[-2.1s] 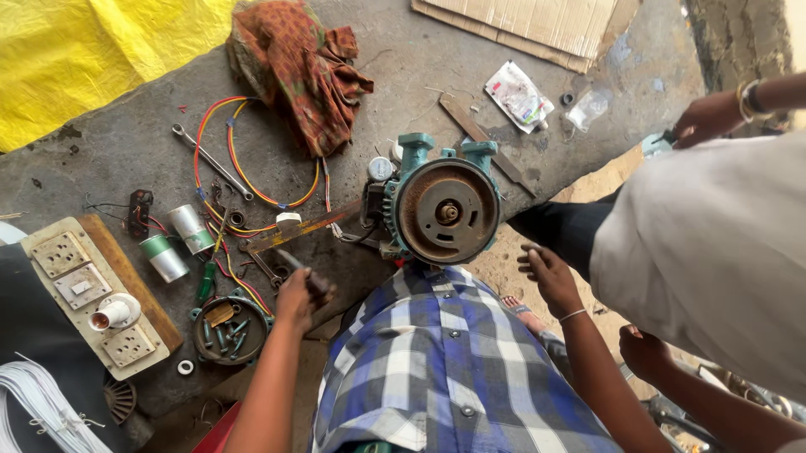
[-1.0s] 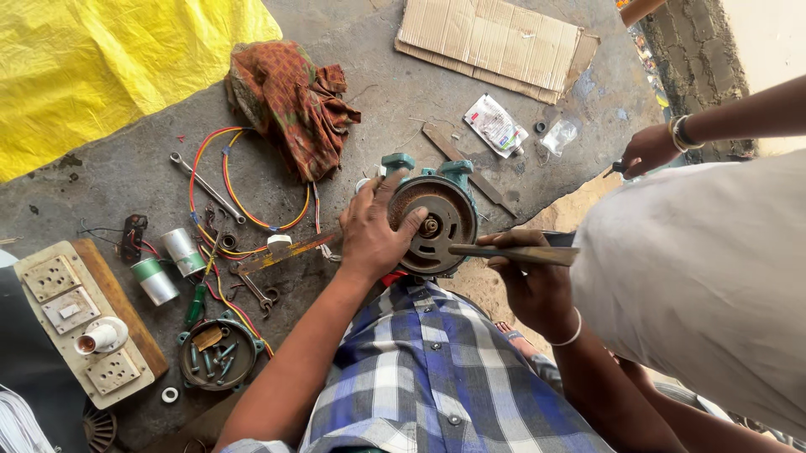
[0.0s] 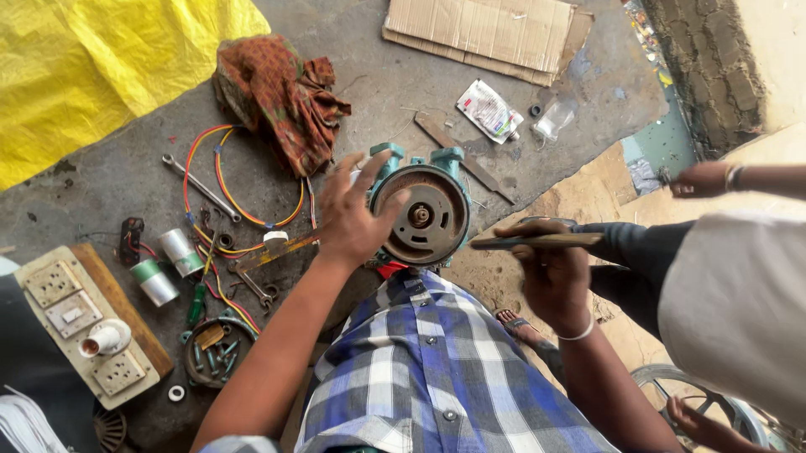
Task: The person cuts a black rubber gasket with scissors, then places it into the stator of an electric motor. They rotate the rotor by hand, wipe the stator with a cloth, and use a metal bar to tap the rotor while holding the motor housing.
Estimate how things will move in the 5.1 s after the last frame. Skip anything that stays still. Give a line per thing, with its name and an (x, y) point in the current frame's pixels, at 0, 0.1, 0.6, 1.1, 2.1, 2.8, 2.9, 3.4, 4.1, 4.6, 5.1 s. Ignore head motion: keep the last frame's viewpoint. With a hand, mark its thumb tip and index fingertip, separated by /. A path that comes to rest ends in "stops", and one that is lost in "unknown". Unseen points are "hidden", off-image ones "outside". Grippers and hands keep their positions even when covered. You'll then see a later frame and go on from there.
flat metal bar (chisel): (536, 240) (515, 245) (483, 257) (479, 262) (505, 263) (499, 203) (503, 207) (476, 234) (470, 246) (471, 195) (472, 184)
right hand: (514, 243)/(518, 233) (492, 248)/(496, 241) (457, 263)/(465, 250) (451, 268)/(461, 252) (468, 262)/(476, 251) (467, 206)/(468, 200) (470, 207)/(470, 202) (451, 244)/(455, 235) (458, 249)/(457, 243) (450, 201)/(446, 199) (455, 199)/(450, 192)

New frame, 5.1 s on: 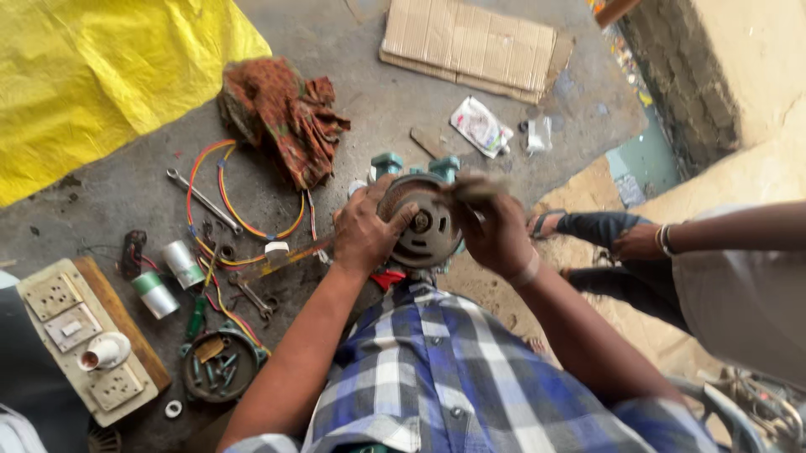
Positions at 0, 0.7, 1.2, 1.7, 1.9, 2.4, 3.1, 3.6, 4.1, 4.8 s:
flat metal bar (chisel): (469, 191) (470, 246) (563, 237) (540, 266) (559, 239) (456, 191) (514, 257) (481, 251) (466, 193) (502, 176)
left hand: (419, 207)/(391, 175) (418, 207)/(391, 175) (394, 198)/(395, 180) (381, 205)/(391, 190) (383, 207)/(385, 188) (385, 191)/(375, 190) (388, 191)/(377, 186) (387, 190)/(378, 185) (382, 193)/(375, 187) (379, 192)/(375, 188)
right hand: (453, 206)/(448, 199) (456, 255)/(451, 244) (557, 237)/(548, 235) (526, 268)/(522, 268) (548, 240)/(542, 237) (432, 195)/(429, 190) (475, 259)/(476, 247) (460, 252)/(463, 243) (455, 191)/(456, 185) (478, 193)/(477, 181)

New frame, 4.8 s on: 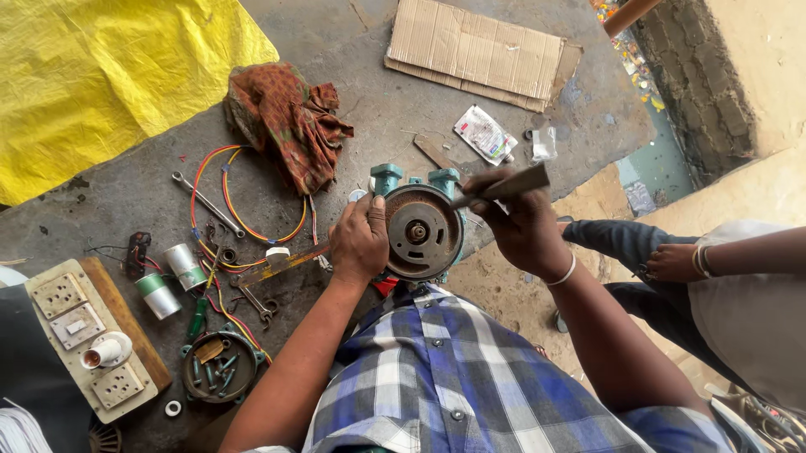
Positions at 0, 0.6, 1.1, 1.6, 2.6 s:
flat metal bar (chisel): (501, 187) (426, 190) (410, 229) (470, 250) (479, 200)
left hand: (378, 199)/(375, 195) (380, 198)/(376, 194) (379, 198)/(378, 196) (398, 206)/(375, 199) (409, 232)/(389, 205)
right hand: (476, 205)/(475, 193) (416, 205)/(417, 199) (410, 234)/(402, 220) (454, 260)/(452, 248) (492, 228)/(484, 196)

